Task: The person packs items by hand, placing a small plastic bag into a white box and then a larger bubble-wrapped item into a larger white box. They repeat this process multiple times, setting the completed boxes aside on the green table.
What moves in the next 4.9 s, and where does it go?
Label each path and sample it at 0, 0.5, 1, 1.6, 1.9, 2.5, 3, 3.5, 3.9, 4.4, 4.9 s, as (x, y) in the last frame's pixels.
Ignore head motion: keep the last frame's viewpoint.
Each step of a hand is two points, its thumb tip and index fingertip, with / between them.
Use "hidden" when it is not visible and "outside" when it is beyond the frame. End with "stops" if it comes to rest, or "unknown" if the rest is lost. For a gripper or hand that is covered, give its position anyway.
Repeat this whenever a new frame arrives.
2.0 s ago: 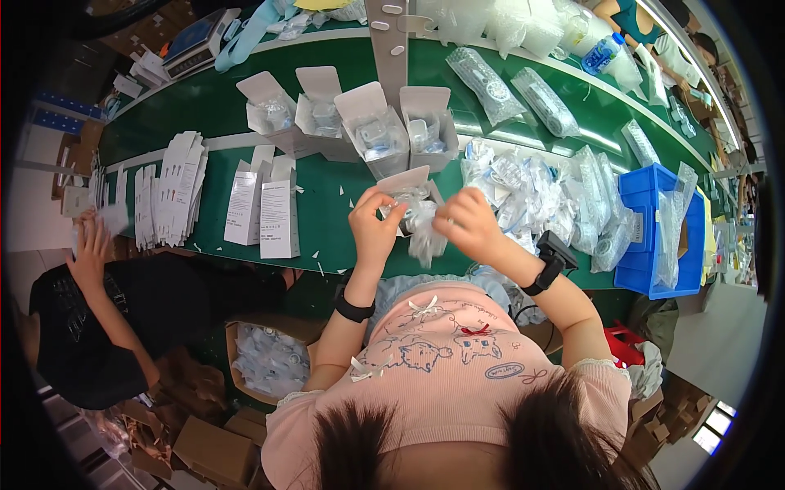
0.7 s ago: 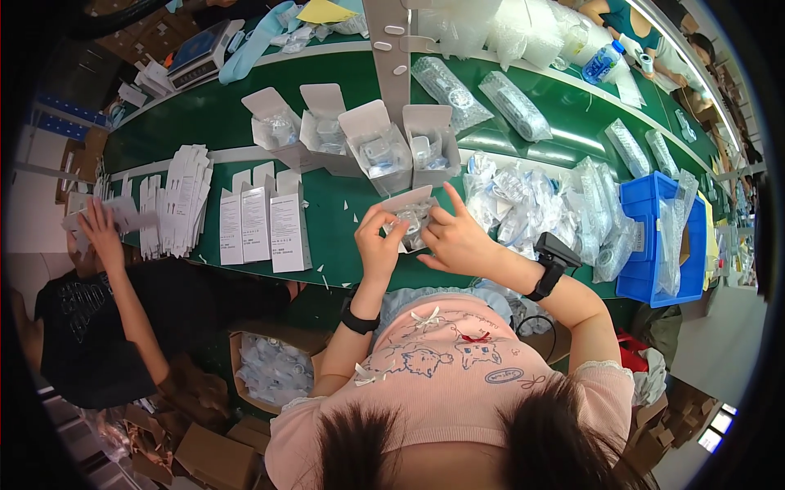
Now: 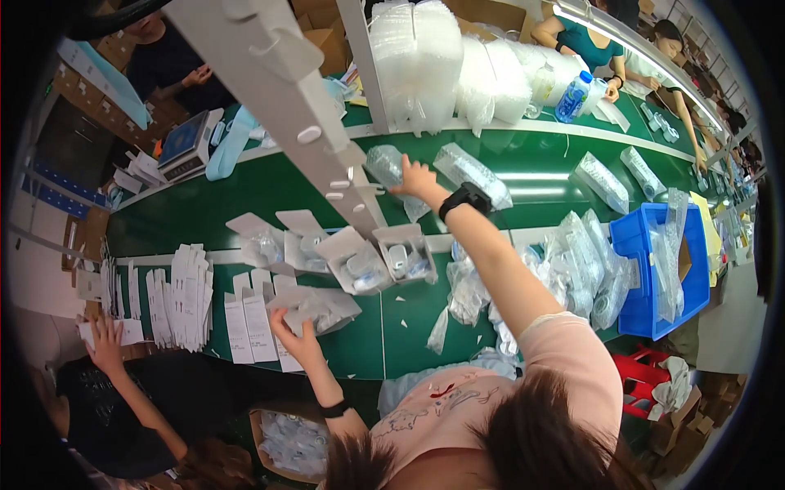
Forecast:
white product box: (261, 246) (261, 246) (261, 246) (261, 246) (261, 246) (261, 246) (261, 246) (261, 246) (274, 241) (248, 218) (244, 138)
white product box: (307, 246) (307, 246) (307, 246) (307, 246) (307, 246) (307, 246) (307, 246) (307, 246) (310, 239) (280, 209) (272, 123)
white product box: (406, 256) (406, 256) (406, 256) (406, 256) (406, 256) (406, 256) (406, 256) (409, 248) (470, 207) (402, 133) (335, 98)
bubble-wrapped item: (395, 175) (437, 167) (421, 177) (593, 203) (608, 259) hidden hidden hidden hidden hidden hidden
bubble-wrapped item: (473, 175) (483, 172) (457, 171) (617, 205) (617, 257) hidden hidden hidden hidden hidden hidden
bubble-wrapped item: (602, 181) (602, 181) (602, 181) (602, 181) (602, 181) (554, 173) (543, 181) stops
left hand: (305, 319)/(285, 309) (302, 348)/(290, 348) (323, 343)/(316, 337) (361, 327)/(355, 323) (385, 318)/(379, 312) (386, 324)/(384, 315) (219, 282)/(201, 264) (276, 217)/(277, 184) (290, 216)/(294, 205) (263, 185)/(264, 184) (254, 103)/(255, 102)
right hand: (394, 187)/(407, 155) (434, 180)/(448, 163) (408, 184)/(425, 179) (576, 223)/(577, 206) (600, 272)/(615, 266) (558, 177)/(561, 156) (487, 254)/(468, 202) (423, 276)/(416, 228) (481, 245)/(486, 206) (428, 169)/(428, 137) (344, 119)/(355, 90)

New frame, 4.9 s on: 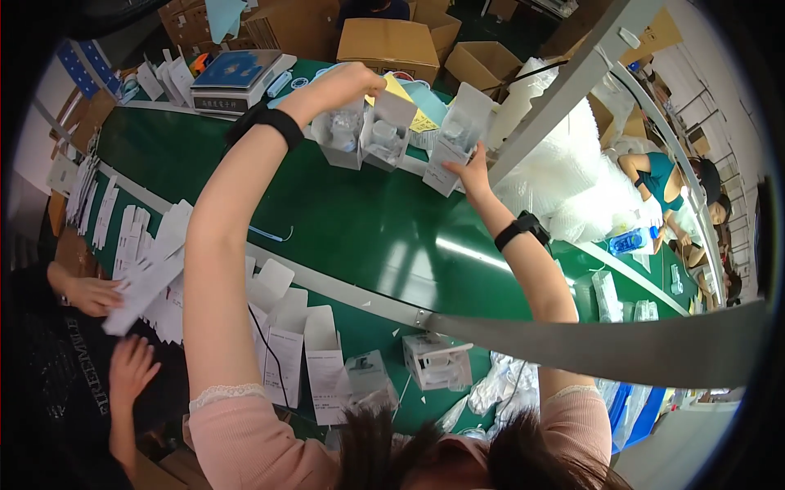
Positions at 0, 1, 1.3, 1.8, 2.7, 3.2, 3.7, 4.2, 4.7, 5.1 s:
white product box: (341, 132) (354, 111) stops
white product box: (386, 135) (388, 112) stops
white product box: (438, 361) (446, 366) (407, 236) (431, 145) (425, 137) stops
white product box: (369, 381) (369, 381) (369, 381) (369, 381) (312, 160) (323, 109) (301, 237) stops
white product box: (328, 377) (328, 377) (328, 377) (328, 377) (328, 377) (328, 377) (328, 377) (324, 369) (391, 403) (402, 412)
bubble-wrapped item: (577, 307) (577, 307) (577, 307) (508, 267) (456, 372) stops
bubble-wrapped item: (607, 298) (607, 298) (607, 298) (607, 298) (607, 298) (607, 298) (528, 260) (531, 332) (508, 364) (502, 356)
left hand: (369, 91)/(371, 91) (439, 371)/(440, 346) (430, 196)/(435, 188) (447, 123)/(454, 111) (304, 133)/(320, 120) (306, 76)/(315, 59) (280, 129)/(264, 104) (337, 366)/(316, 335) (400, 384)/(381, 352) (415, 402)/(394, 369)
right hand: (445, 164)/(469, 137) (524, 311)/(519, 296) (551, 318)/(542, 304) (515, 277)/(528, 246) (458, 375)/(458, 340) (473, 349)/(483, 322) (536, 282)/(550, 257) (565, 402)/(571, 363) (539, 430)/(545, 399) (541, 424)/(542, 395)

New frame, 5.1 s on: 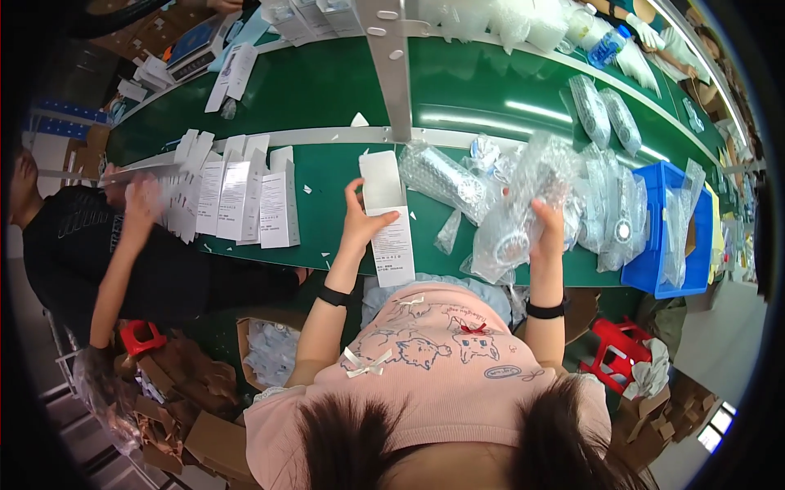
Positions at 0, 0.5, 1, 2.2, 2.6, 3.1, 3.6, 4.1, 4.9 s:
white product box: (231, 77) (231, 77) (231, 77) (174, 101) (205, 90) (210, 34) (241, 15) (253, 7) (243, 23)
white product box: (389, 230) (423, 220) (386, 175) (375, 203) (388, 203) (376, 197) (375, 210) (376, 201) (366, 192)
bubble-wrapped item: (448, 181) (448, 181) (448, 181) (448, 181) (448, 181) (448, 181) (448, 181) (448, 181) (423, 187)
bubble-wrapped item: (525, 206) (473, 157) (439, 193) (137, 95) (190, 73) (233, 60) (267, 45) (241, 8) (372, 180)
left hand: (397, 215)/(369, 187) (443, 225)/(396, 194) (422, 200)/(367, 187) (198, 96)/(194, 104) (200, 108)/(191, 114) (199, 29)/(199, 27) (263, 10)/(264, 2) (240, 6)/(236, 3) (379, 219)/(344, 186)
right hand: (536, 203)/(530, 176) (462, 150)/(505, 129) (424, 209)/(432, 175) (396, 229)/(394, 176) (396, 230)/(403, 192) (378, 219)/(388, 180) (376, 227)/(392, 194) (389, 233)/(392, 184) (418, 194)/(415, 160)

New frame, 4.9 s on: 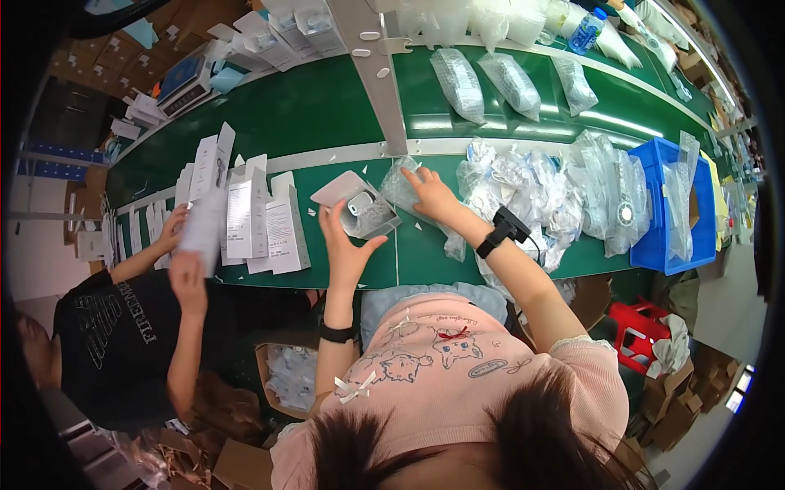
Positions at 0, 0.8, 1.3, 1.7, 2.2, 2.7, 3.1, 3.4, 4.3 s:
white product box: (363, 211) (355, 188) (355, 190) (353, 190) (342, 175) (335, 179) (330, 203) (324, 217) (345, 188)
bubble-wrapped item: (418, 198) (433, 209) stops
bubble-wrapped item: (363, 206) (358, 184) hidden hidden hidden hidden hidden hidden hidden
bubble-wrapped item: (457, 85) (457, 85) (457, 85) (457, 85) (457, 85) (457, 85) (457, 85) (463, 77) (479, 57)
bubble-wrapped item: (510, 85) (510, 85) (510, 85) (510, 85) (510, 85) (510, 85) (510, 85) (410, 70) (458, 98)
small plastic bag: hidden (485, 170) (393, 226) (387, 230) (356, 180) (341, 182) hidden hidden hidden
left hand: (380, 235)/(342, 207) (356, 207)/(343, 197) (344, 189)/(334, 188) (342, 187)/(334, 187) (339, 184)/(330, 186) (336, 189)/(329, 193) (315, 215)/(310, 221) (309, 221)/(306, 228) (318, 191)/(316, 197)
right hand: (417, 204)/(409, 171) (478, 158)/(477, 149) (374, 209)/(365, 199) (390, 232)/(395, 206) (364, 215)/(361, 200) (373, 187)/(362, 179) (386, 91)/(381, 73) (389, 103)/(377, 88) (427, 95)/(450, 66)

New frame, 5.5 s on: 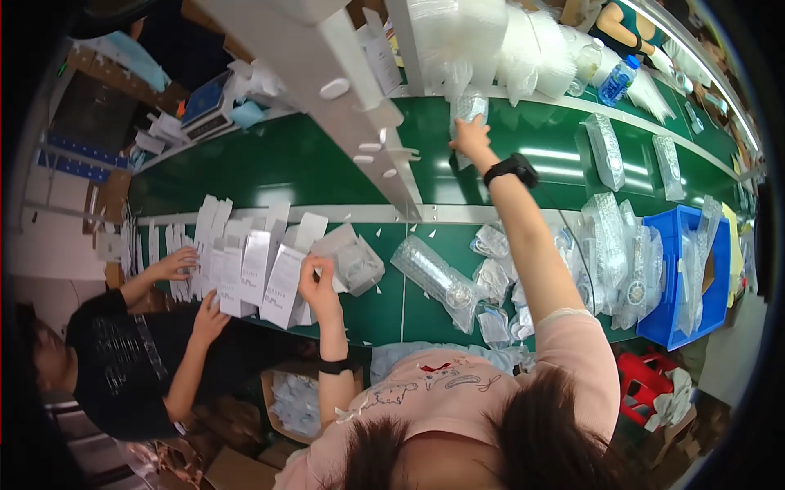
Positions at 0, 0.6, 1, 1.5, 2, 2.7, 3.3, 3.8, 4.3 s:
white product box: (351, 261) (356, 222) (389, 275) (340, 196) stops
white product box: hidden (294, 301) (294, 301) (304, 268) (392, 312) (392, 277) (422, 280) (404, 285) (396, 275)
bubble-wrapped item: (435, 279) (435, 279) (435, 279) (435, 279) (435, 279) (476, 256) (429, 274) (412, 279) hidden
bubble-wrapped item: (469, 120) (542, 284) hidden hidden hidden hidden hidden hidden hidden
small plastic bag: hidden hidden hidden hidden hidden hidden (479, 237) (486, 236) (409, 278)
left hand: (330, 259)/(326, 263) (334, 217)/(331, 219) (357, 261)/(352, 255) (324, 298)/(293, 259) (411, 347)/(376, 307) (406, 290)/(370, 270) (433, 292)/(397, 274) (404, 288)/(393, 282) (393, 277)/(384, 276)
right hand: (452, 146)/(459, 123) (548, 298)/(550, 265) (409, 291)/(408, 232) (349, 222)/(363, 171) (405, 314)/(406, 259) (478, 237)/(503, 198) (476, 226)/(482, 206) (483, 242)/(490, 226) (416, 306)/(414, 296)

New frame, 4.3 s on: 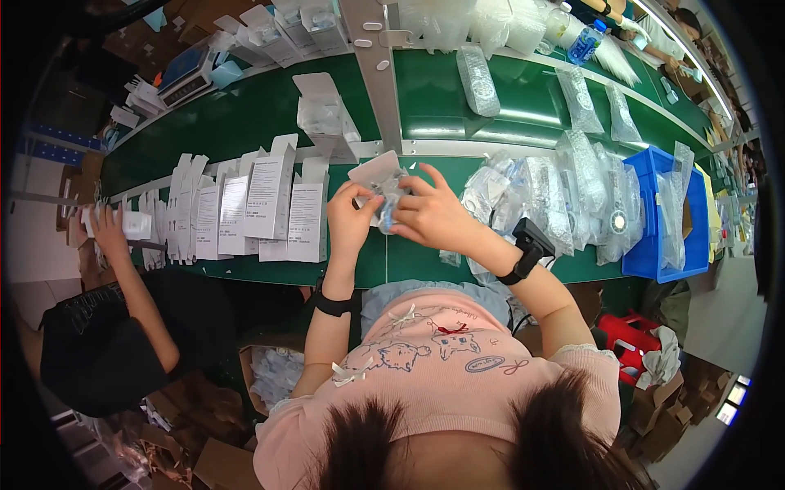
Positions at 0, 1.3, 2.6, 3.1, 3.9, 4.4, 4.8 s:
white product box: (383, 190) (368, 138) stops
white product box: (307, 218) (331, 234) (404, 198) (404, 202) (406, 203) (399, 199) (442, 169)
bubble-wrapped item: (477, 80) (441, 68) (451, 153) (416, 201) hidden hidden hidden
small plastic bag: (392, 206) (372, 165) hidden hidden hidden hidden hidden
small plastic bag: hidden hidden hidden (504, 174) (462, 185) (403, 204) (444, 178)
left hand: (377, 200)/(368, 199) (340, 235)/(305, 211) (421, 230)/(383, 199) (422, 231)/(385, 210) (392, 207)/(379, 203) (390, 200)/(381, 201) (425, 165)/(417, 164)
right hand: (403, 226)/(401, 214) (438, 89)/(463, 73) (461, 154)/(478, 137) (498, 162)/(505, 146) (473, 191)/(475, 170) (424, 230)/(410, 217) (475, 110)/(483, 80)

